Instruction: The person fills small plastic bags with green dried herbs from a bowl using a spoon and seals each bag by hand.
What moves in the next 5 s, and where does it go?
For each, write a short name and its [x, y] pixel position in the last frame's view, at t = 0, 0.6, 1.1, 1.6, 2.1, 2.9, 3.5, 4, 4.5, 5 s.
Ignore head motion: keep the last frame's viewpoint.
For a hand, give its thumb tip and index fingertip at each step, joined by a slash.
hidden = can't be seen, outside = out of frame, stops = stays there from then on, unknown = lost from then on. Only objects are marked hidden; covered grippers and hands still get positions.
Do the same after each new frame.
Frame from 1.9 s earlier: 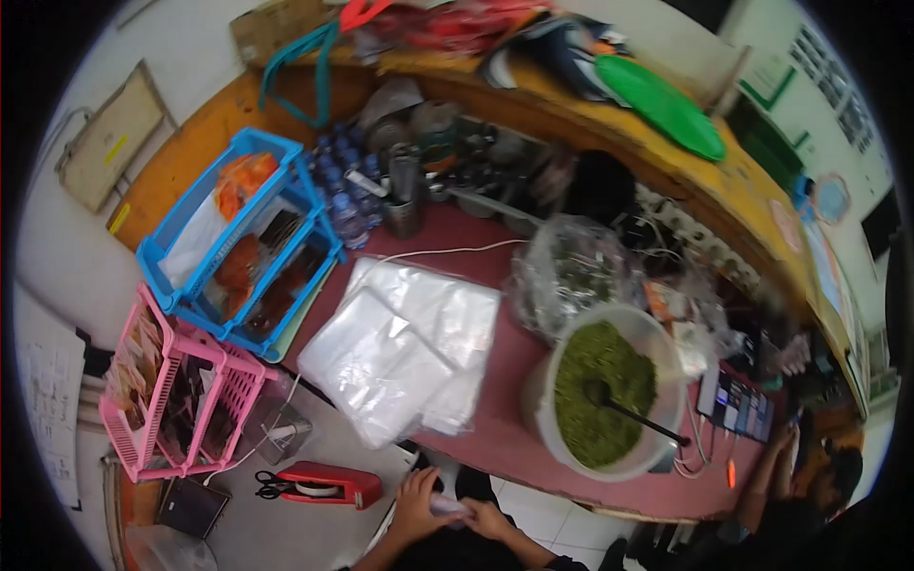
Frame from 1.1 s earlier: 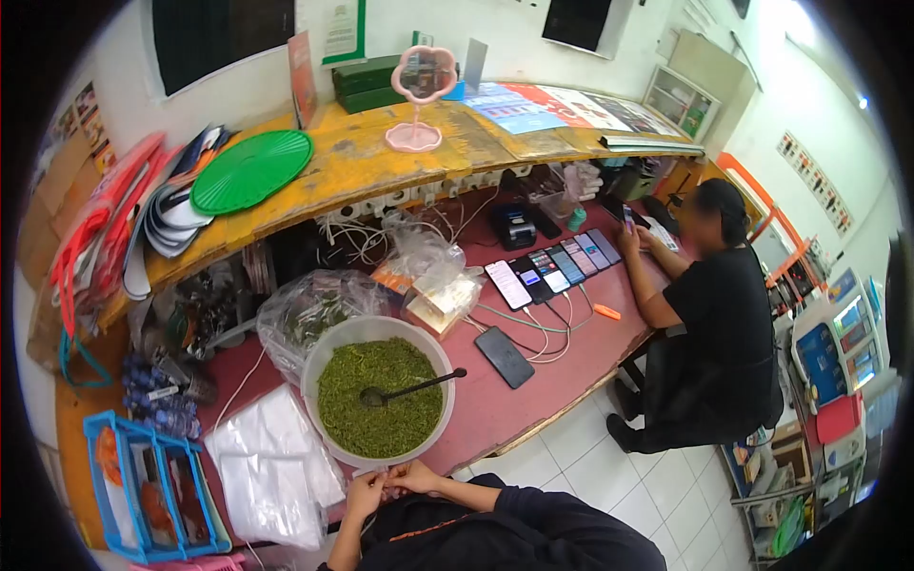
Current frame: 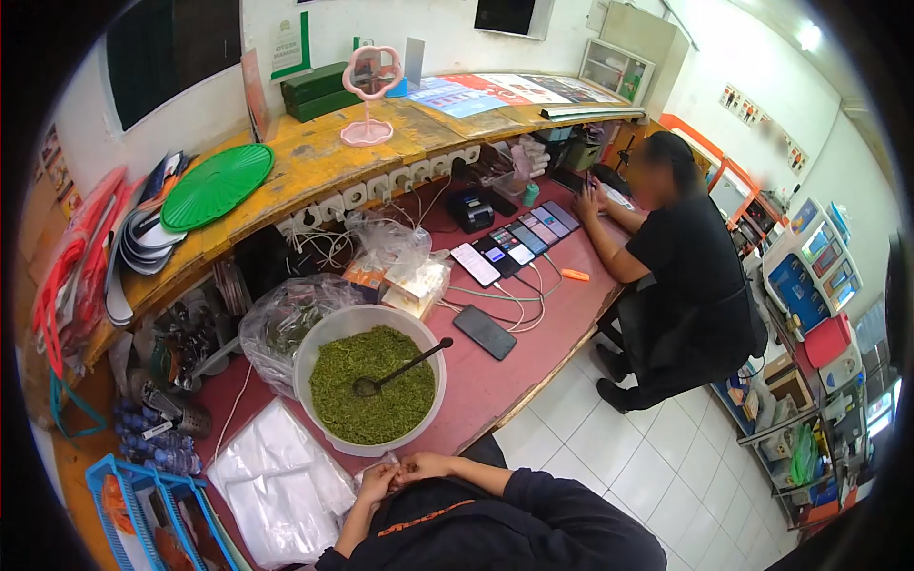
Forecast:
pack of small zip bags with red label: [380, 467] [404, 458] [393, 465] [377, 464] [376, 467] [379, 467] [340, 455] stops
bunch of empty small zip bags: hidden hidden hidden hidden hidden hidden [403, 473] [332, 475] [311, 421] [343, 418]
left hand: [397, 464]/[399, 471] [407, 467]/[392, 465] [411, 482]/[389, 451] [404, 481]/[397, 469] [412, 481]/[390, 448] [408, 484]/[384, 453] [389, 461]/[414, 461] [331, 454]/[350, 440] [325, 393]/[324, 398] [362, 397]/[354, 396]
right hand: [399, 478]/[407, 476] [418, 448]/[428, 452] [417, 452]/[413, 449] [428, 448]/[417, 450] [414, 459]/[410, 456] [422, 449]/[422, 441] [413, 480]/[407, 473] [339, 452]/[325, 437] [371, 381]/[375, 377] [363, 400]/[378, 400]

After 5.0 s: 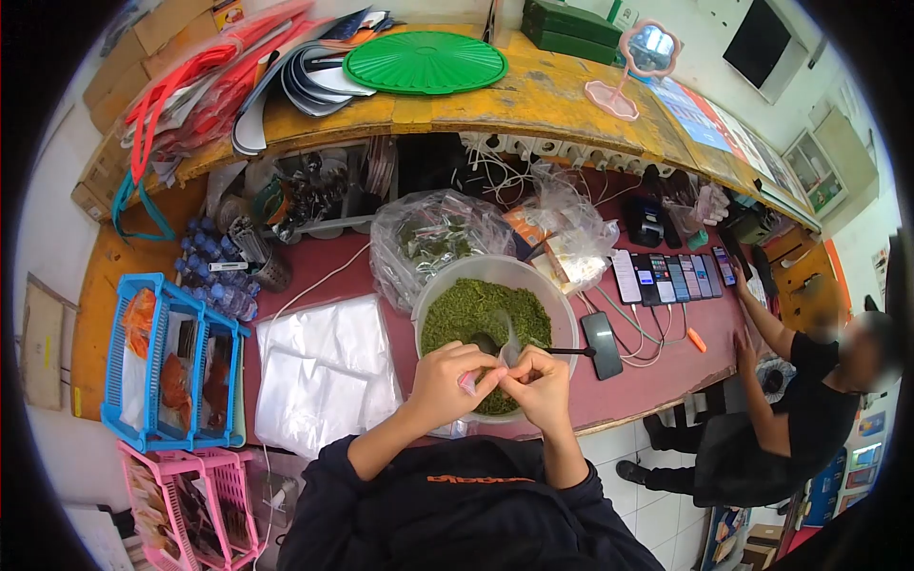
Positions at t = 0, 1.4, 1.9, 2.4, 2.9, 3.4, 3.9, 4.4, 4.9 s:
black long-handled spoon: [543, 350] hidden [526, 350] [523, 335] [500, 343] [542, 349] [568, 368] stops
bunch of empty small zip bags: [467, 383] hidden [458, 353] [423, 353] [383, 352] [437, 379] [387, 363] [391, 358] [421, 344]
small clear zip bag: [510, 345] [493, 367] [481, 341] [423, 318] [421, 332] [471, 366] [427, 344] [429, 338] [449, 329]
left hand: [500, 373]/[492, 367] [477, 366]/[460, 354] [490, 358]/[482, 318] [441, 347]/[414, 288] [428, 358]/[389, 294] [475, 394]/[451, 333] [424, 373]/[394, 309] [437, 362]/[399, 304] [464, 350]/[437, 297]
right hand: [494, 373]/[509, 380] [514, 369]/[523, 364] [528, 351]/[532, 334] [521, 338]/[521, 340] [493, 342]/[495, 344] [545, 349]/[548, 352] [562, 377]/[565, 381] [549, 363]/[550, 367] [547, 370]/[546, 364]

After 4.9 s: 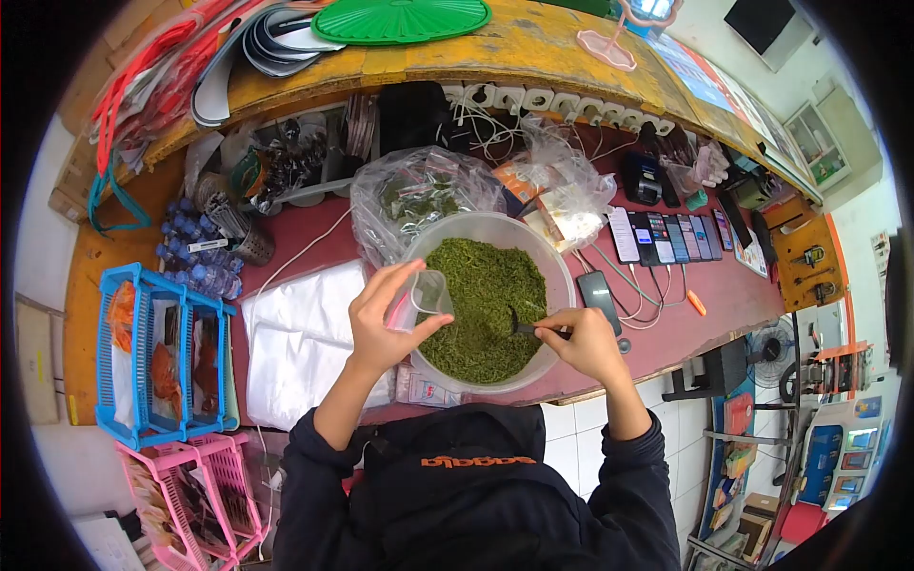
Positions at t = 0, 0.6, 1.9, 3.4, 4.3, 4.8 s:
black long-handled spoon: [560, 331] [576, 296] [541, 303] stops
bunch of empty small zip bags: [401, 313] [467, 307] [422, 302] [389, 164] hidden hidden
small clear zip bag: [431, 294] [485, 291] [483, 314] [430, 174] hidden hidden
large clear plastic bag of herb packets: [423, 198] [423, 198] [423, 198] [423, 198] [397, 183] [412, 197]
left hand: [450, 317]/[417, 259] [498, 313]/[475, 269] [462, 293]/[468, 292] [415, 152]/[410, 147] [357, 175]/[343, 159] [403, 195]/[396, 165]
right hand: [542, 336]/[540, 329] [567, 304]/[567, 293] [501, 315]/[507, 316] [455, 158]/[477, 158] [481, 163]/[465, 136] [483, 191]/[461, 175]

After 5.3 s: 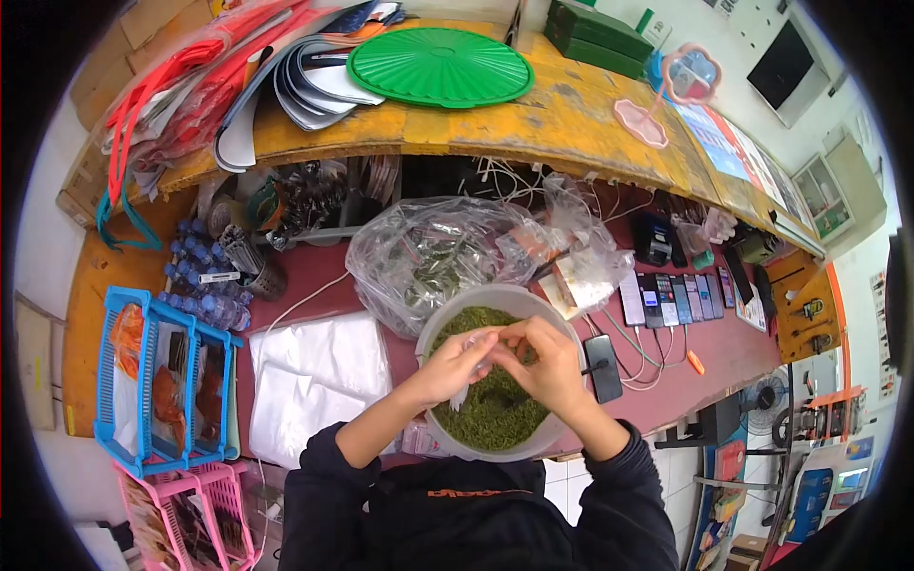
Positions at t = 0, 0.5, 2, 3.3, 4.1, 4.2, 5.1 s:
black long-handled spoon: [577, 374] [577, 374] [523, 404] hidden [578, 436] stops
bunch of empty small zip bags: [463, 383] [491, 425] [433, 403] [489, 396] [475, 416] stops
small clear zip bag: hidden [515, 411] [461, 386] [504, 380] [517, 429] [516, 427] hidden
left hand: [491, 332]/[512, 332] [520, 419]/[513, 413] [467, 405]/[459, 358] [506, 391]/[490, 356] [508, 410]/[508, 404] [507, 415]/[506, 411] [525, 376]/[536, 366]
right hand: [497, 354]/[504, 345] [514, 420]/[534, 423] [512, 411]/[507, 404] [529, 398]/[531, 387] [520, 413]/[527, 412] [517, 418]/[524, 416] [520, 390]/[525, 377]

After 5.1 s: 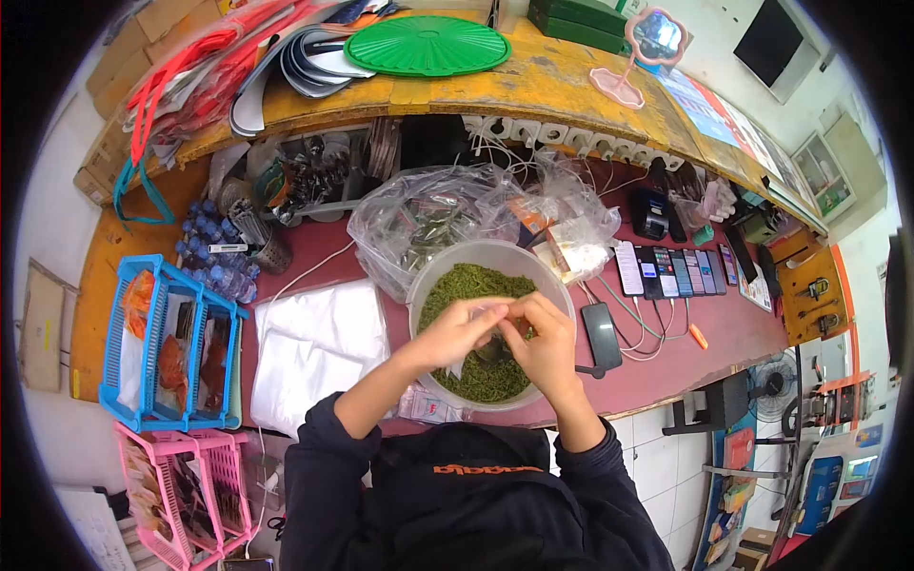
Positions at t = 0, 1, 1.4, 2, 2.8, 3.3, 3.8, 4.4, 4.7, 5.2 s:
black long-handled spoon: [557, 364] hidden hidden [511, 330] [570, 326] [560, 316] [546, 322] [530, 329] [522, 333] [522, 333]
bunch of empty small zip bags: [460, 354] [479, 359] [486, 362] [420, 313] [447, 317] [459, 322] [435, 323] [447, 339] [450, 275] [464, 344]
small clear zip bag: hidden [500, 341] [510, 350] [446, 297] [469, 309] [482, 310] [481, 335] [490, 352] [495, 307] hidden
left hand: [503, 306]/[517, 302] [493, 348]/[473, 344] [513, 367]/[513, 330] [455, 320]/[442, 267] [475, 333]/[464, 286] [490, 336]/[476, 289] [468, 327]/[471, 318] [476, 336]/[476, 332] [479, 264]/[482, 260] [498, 307]/[511, 301]
right hand: [500, 322]/[503, 307] [518, 351]/[535, 355] [512, 366]/[512, 341] [504, 333]/[501, 332] [549, 329]/[552, 321] [549, 319]/[553, 316] [501, 337]/[499, 323] [499, 346]/[504, 342] [534, 309]/[544, 317] [494, 319]/[504, 310]

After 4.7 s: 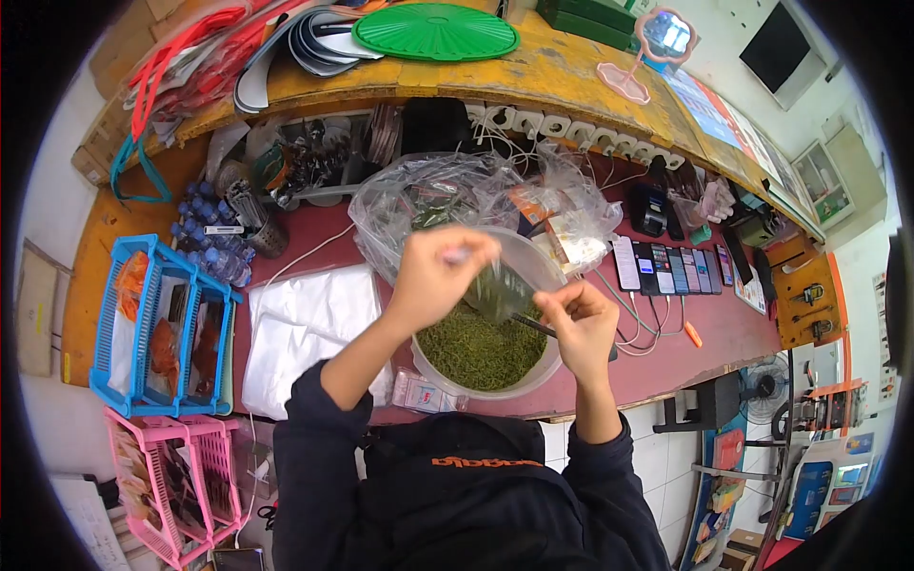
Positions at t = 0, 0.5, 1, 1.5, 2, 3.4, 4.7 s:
bunch of empty small zip bags: [454, 257] [465, 329] [472, 337] [479, 345] [463, 334] [415, 299] [433, 309]
small clear zip bag: hidden hidden [510, 342] [507, 299] [491, 317] [444, 284] [478, 335]
left hand: [484, 247]/[487, 243] [500, 292]/[513, 287] [503, 333]/[491, 338] [504, 326]/[485, 338] [500, 331]/[474, 326] [458, 313]/[439, 256] [466, 313]/[467, 309]
right hand: [538, 294]/[547, 303] [496, 305]/[506, 295] [504, 335]/[515, 345] [510, 330]/[516, 334] [516, 327]/[530, 335] [541, 334]/[546, 328] [506, 321]/[508, 317]

